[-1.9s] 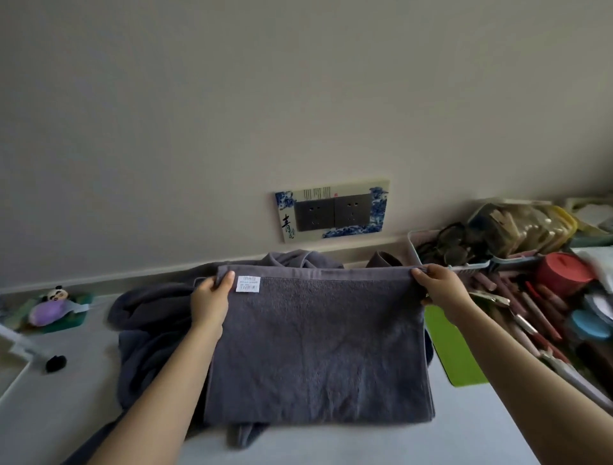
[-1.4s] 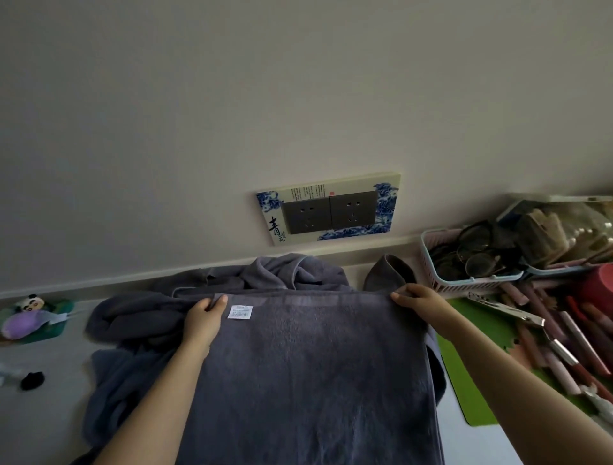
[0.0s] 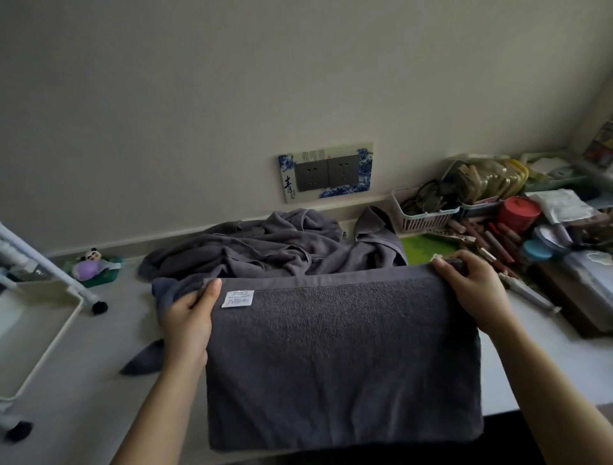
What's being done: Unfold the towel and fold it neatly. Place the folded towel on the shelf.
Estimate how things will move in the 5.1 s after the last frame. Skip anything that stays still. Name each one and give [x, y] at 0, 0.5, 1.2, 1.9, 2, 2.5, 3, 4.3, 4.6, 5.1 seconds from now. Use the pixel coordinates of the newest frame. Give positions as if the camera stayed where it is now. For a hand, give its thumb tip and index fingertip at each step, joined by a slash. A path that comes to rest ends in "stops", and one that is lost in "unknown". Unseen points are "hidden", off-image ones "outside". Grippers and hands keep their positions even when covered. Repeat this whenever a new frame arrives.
gray-purple towel: [343, 360] [352, 348] [368, 336] [383, 340] [380, 335] [398, 336] [400, 357] [244, 255] [55, 207] outside
left hand: [216, 277]/[222, 287] [260, 284]/[258, 287] [291, 300]/[284, 295] [424, 302]/[406, 293] [428, 312]/[413, 296] [408, 341]/[391, 313] [396, 336]/[375, 312] [153, 250]/[145, 264] outside unknown
right hand: [432, 258]/[435, 265] [399, 268]/[404, 269] [340, 289]/[340, 285] [447, 327]/[425, 332] [427, 344]/[434, 337] [447, 342]/[440, 335] [426, 338]/[436, 326] [285, 208]/[294, 198] [138, 137]/[141, 97] outside

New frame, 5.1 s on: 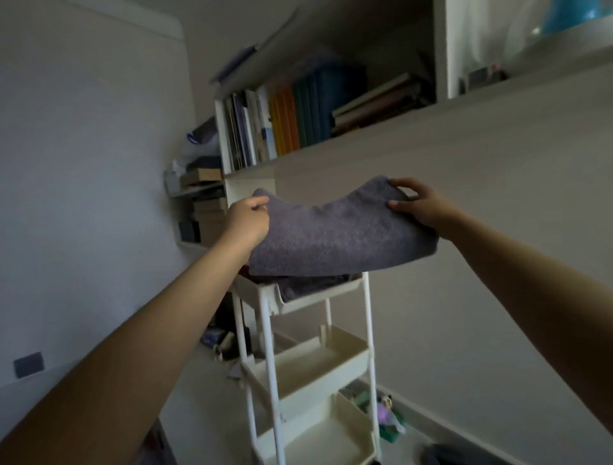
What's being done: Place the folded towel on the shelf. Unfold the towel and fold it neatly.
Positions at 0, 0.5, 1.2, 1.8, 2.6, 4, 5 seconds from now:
gray-purple towel: [340, 235] [313, 266] [317, 268] [336, 238] stops
left hand: [262, 204]/[269, 196] [261, 249]/[253, 257] [298, 263]/[284, 256] [333, 245]/[323, 233] outside outside [472, 410]/[463, 422]
right hand: [387, 206]/[386, 183] [330, 228]/[325, 221] [306, 253]/[310, 244] [347, 238]/[349, 223] outside outside outside

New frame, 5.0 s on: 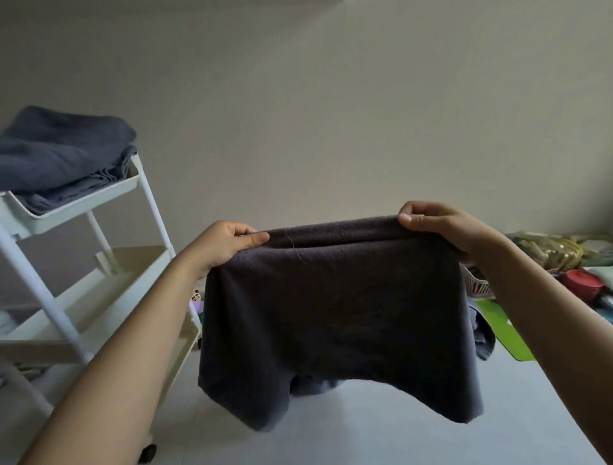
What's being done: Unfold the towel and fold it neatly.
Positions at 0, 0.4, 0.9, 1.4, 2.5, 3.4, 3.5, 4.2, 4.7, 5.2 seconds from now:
gray-purple towel: [340, 307] [348, 364] [355, 348] [354, 358] [349, 378] [331, 371] [330, 371] [322, 376] [333, 394] [340, 359]
left hand: [269, 234]/[265, 246] [266, 319]/[250, 325] [293, 279]/[283, 275] [298, 341]/[288, 329] [272, 413]/[252, 384] [318, 344]/[314, 341] [321, 340]/[317, 336] [345, 325]/[345, 334] [403, 363]/[389, 351] [383, 296]/[379, 303]
right hand: [396, 223]/[406, 229] [401, 277]/[411, 285] [394, 275]/[399, 276] [387, 329]/[389, 311] [412, 423]/[420, 403] [350, 376]/[339, 372] [358, 388]/[341, 387] [394, 393]/[394, 395] [410, 394]/[398, 405] [456, 360]/[447, 357]

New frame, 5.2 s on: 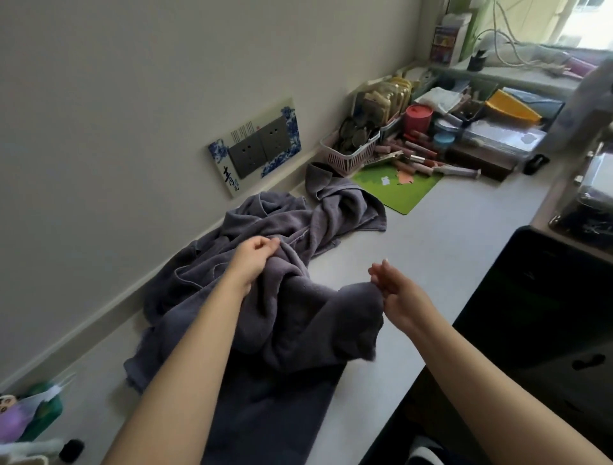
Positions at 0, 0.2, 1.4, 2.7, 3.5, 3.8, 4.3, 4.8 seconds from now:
gray-purple towel: [273, 345] [300, 299] [418, 211] [355, 260] [341, 307] [344, 306] [370, 292] [407, 254]
left hand: [279, 237]/[278, 249] [263, 179]/[270, 189] [403, 114]/[408, 119] [344, 315]/[334, 297] [300, 439]/[283, 359] [324, 378]/[308, 335] [405, 237]/[395, 226] [431, 175]/[419, 169]
right hand: [382, 262]/[374, 265] [420, 213]/[415, 220] [524, 153]/[518, 153] [401, 288]/[397, 279] [362, 367]/[356, 333] [362, 345]/[360, 321] [432, 245]/[436, 233] [447, 211]/[447, 212]

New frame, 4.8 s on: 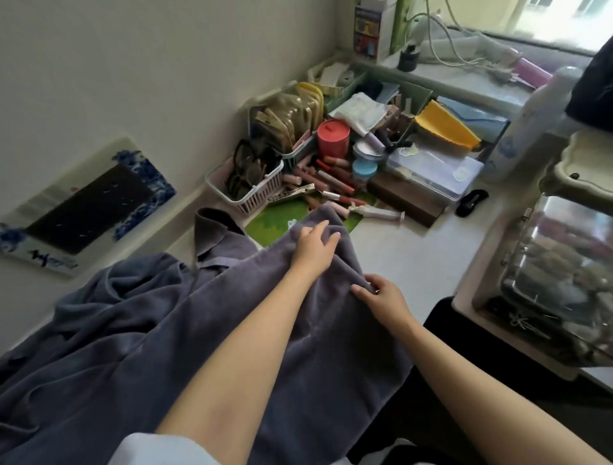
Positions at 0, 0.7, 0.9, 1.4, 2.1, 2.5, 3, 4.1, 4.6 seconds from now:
gray-purple towel: [297, 350] [282, 353] [248, 389] [263, 388] [323, 309] [321, 310] [337, 304] [382, 215] [267, 362]
left hand: [335, 233]/[325, 220] [280, 254]/[276, 250] [249, 308]/[242, 313] [287, 257]/[269, 248] [310, 191]/[302, 193] [336, 229]/[324, 229] [339, 205]/[324, 190] [364, 68]/[363, 68] [240, 233]/[239, 228]
right hand: [350, 287]/[353, 284] [323, 279]/[331, 282] [300, 320]/[304, 326] [330, 295]/[326, 299] [434, 204]/[423, 197] [401, 250]/[406, 243] [398, 210]/[406, 197] [478, 88]/[489, 86] [341, 261]/[365, 274]

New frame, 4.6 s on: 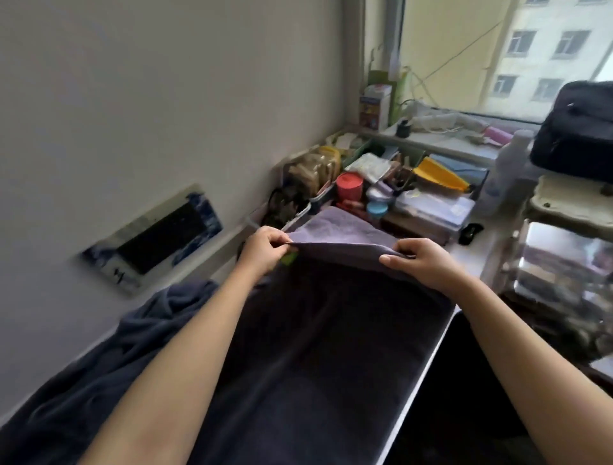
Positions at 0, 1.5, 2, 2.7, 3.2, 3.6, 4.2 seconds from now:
gray-purple towel: [321, 345] outside outside outside outside outside [251, 449]
left hand: [291, 247]/[289, 244] outside outside outside outside outside [91, 451]/[110, 406]
right hand: [378, 258]/[398, 267] outside outside outside outside outside outside

